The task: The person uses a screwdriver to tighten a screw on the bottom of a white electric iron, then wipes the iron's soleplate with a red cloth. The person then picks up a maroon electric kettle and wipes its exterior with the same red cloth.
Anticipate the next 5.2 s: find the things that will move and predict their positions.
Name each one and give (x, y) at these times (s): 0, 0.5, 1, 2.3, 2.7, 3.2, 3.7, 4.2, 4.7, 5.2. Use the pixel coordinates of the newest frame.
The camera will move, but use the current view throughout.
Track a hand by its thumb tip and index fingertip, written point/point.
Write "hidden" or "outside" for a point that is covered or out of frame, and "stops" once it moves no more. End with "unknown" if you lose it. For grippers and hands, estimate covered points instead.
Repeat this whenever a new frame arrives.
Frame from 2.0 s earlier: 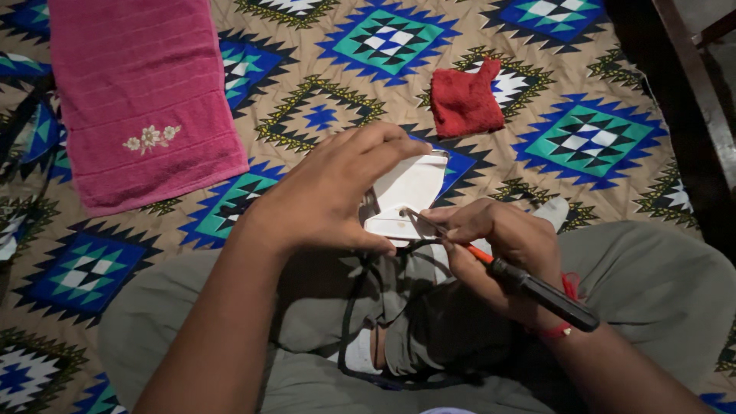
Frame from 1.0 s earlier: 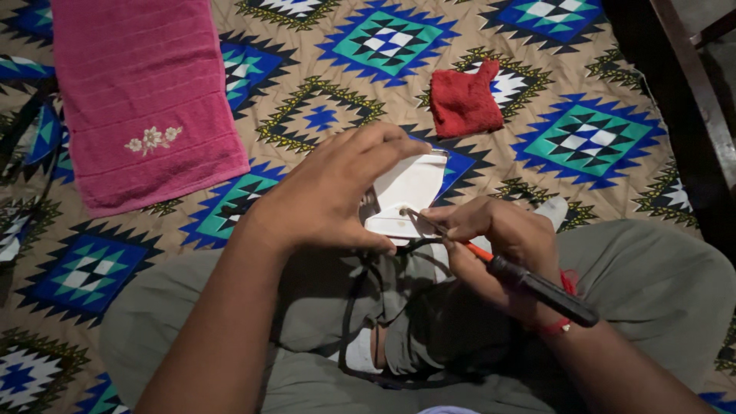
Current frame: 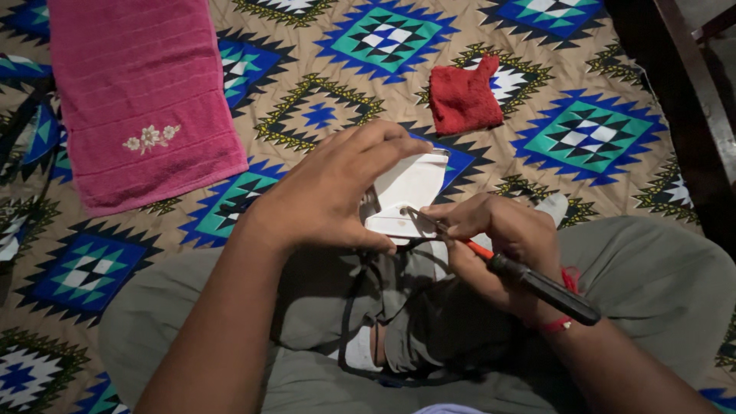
white electric iron: (400, 195) (399, 194) (400, 194) (400, 173) (400, 171) (401, 180) stops
screwdriver with black and orange handle: (501, 265) (501, 264) (494, 261) (462, 247) (508, 231) (519, 257) (503, 265) (485, 279) (493, 272) (491, 270)
left hand: (388, 259)/(423, 148) (388, 257)/(421, 145) (387, 257)/(423, 147) (410, 221)/(398, 115) (412, 222)/(396, 116) (418, 225)/(416, 111) stops
right hand: (449, 246)/(460, 235) (450, 246)/(458, 236) (447, 243)/(456, 233) (425, 229)/(438, 191) (464, 200)/(469, 169) (455, 225)/(445, 218) (447, 231)/(454, 220) (437, 235)/(450, 227) (441, 230)/(452, 226) (441, 227)/(458, 224)

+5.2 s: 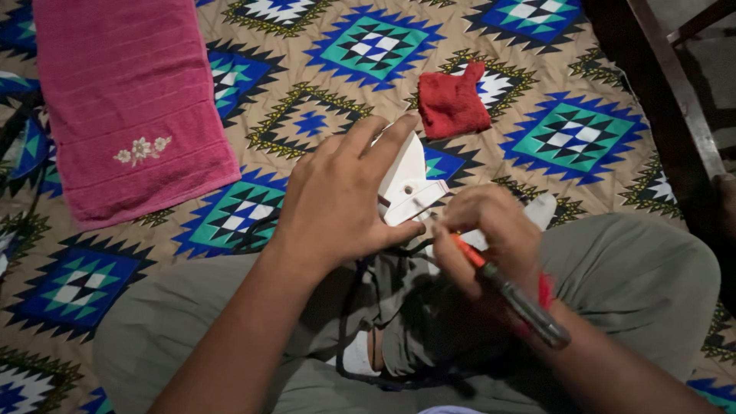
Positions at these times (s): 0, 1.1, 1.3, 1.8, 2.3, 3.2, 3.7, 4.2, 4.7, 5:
screwdriver with black and orange handle: (488, 271) (464, 278) (466, 277) (472, 269) (492, 250) (481, 266) (474, 261) (479, 268) (486, 267) (489, 266)
right hand: (437, 231)/(453, 227) (423, 228)/(433, 223) (424, 229)/(433, 224) (425, 228)/(436, 223) (436, 227)/(442, 214) (435, 232)/(435, 220) stops

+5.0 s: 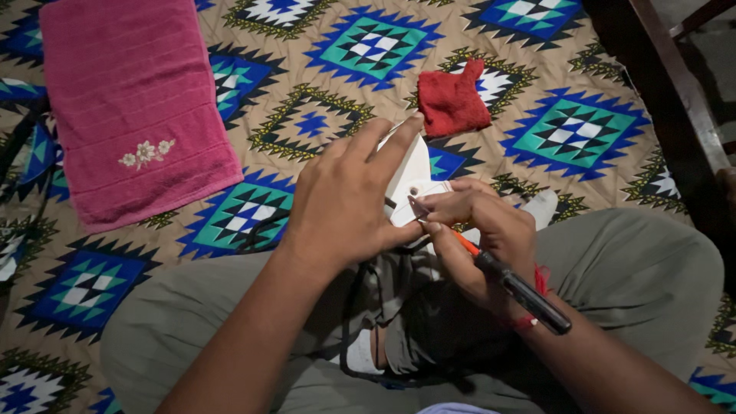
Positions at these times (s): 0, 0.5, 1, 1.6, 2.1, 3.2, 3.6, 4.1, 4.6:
screwdriver with black and orange handle: (488, 262) (480, 260) (483, 260) (481, 258) (478, 257) (474, 262) (477, 253) stops

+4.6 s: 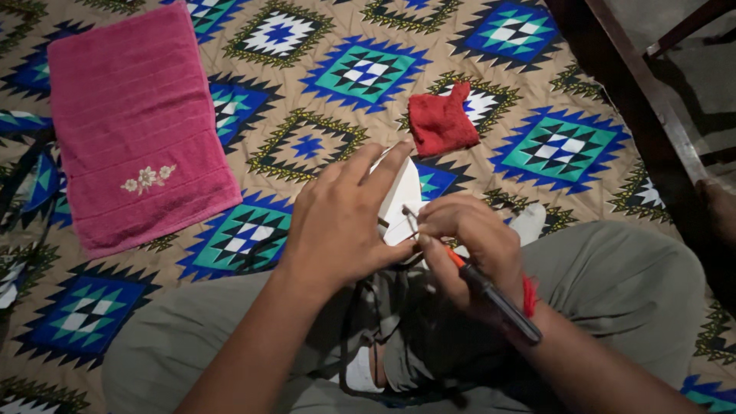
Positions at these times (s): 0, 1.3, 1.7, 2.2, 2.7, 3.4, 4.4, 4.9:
screwdriver with black and orange handle: (469, 273) (486, 273) (481, 277) (478, 273) (482, 276) (482, 275) (481, 273) (474, 270)
right hand: (429, 241)/(429, 234) (442, 239)/(443, 238) (433, 244)/(438, 238) (432, 246)/(437, 235) (433, 245)/(438, 235) (432, 247)/(434, 237) (431, 242)/(436, 237) (426, 242)/(430, 235)

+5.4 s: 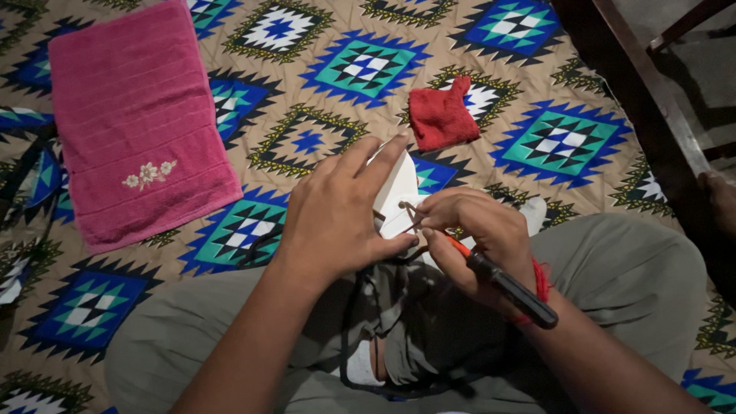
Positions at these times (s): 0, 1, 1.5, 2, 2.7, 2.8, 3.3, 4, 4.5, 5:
screwdriver with black and orange handle: (478, 263) (480, 262) (476, 264) (472, 259) (482, 262) (478, 264) (482, 268) (471, 275) (462, 274) (472, 272)

